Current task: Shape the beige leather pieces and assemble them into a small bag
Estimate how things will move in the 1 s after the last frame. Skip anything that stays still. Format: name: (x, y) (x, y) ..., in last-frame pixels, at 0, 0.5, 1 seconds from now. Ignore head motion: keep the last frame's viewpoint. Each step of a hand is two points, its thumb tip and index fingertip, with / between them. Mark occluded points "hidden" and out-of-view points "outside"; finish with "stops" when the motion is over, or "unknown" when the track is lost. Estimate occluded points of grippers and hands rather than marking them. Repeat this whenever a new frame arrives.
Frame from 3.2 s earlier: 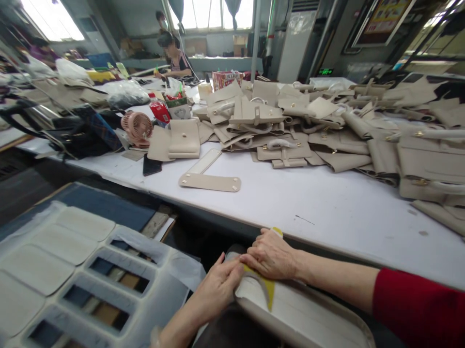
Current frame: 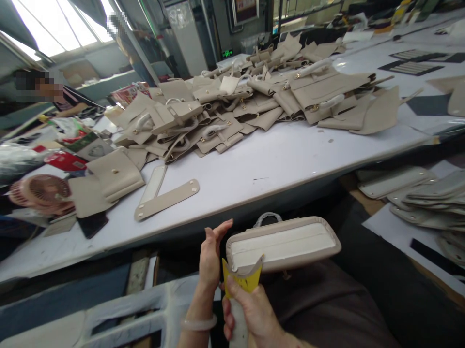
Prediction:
small beige leather bag with handle: (282, 246) (286, 244) (292, 243)
left hand: (211, 230)/(231, 227) (235, 226)/(246, 232) (242, 219)/(248, 236)

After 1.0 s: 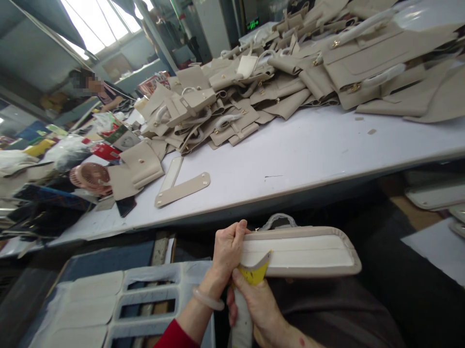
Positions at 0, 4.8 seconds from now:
small beige leather bag with handle: (298, 253) (286, 246)
left hand: (245, 221)/(251, 237) (236, 243)/(230, 259)

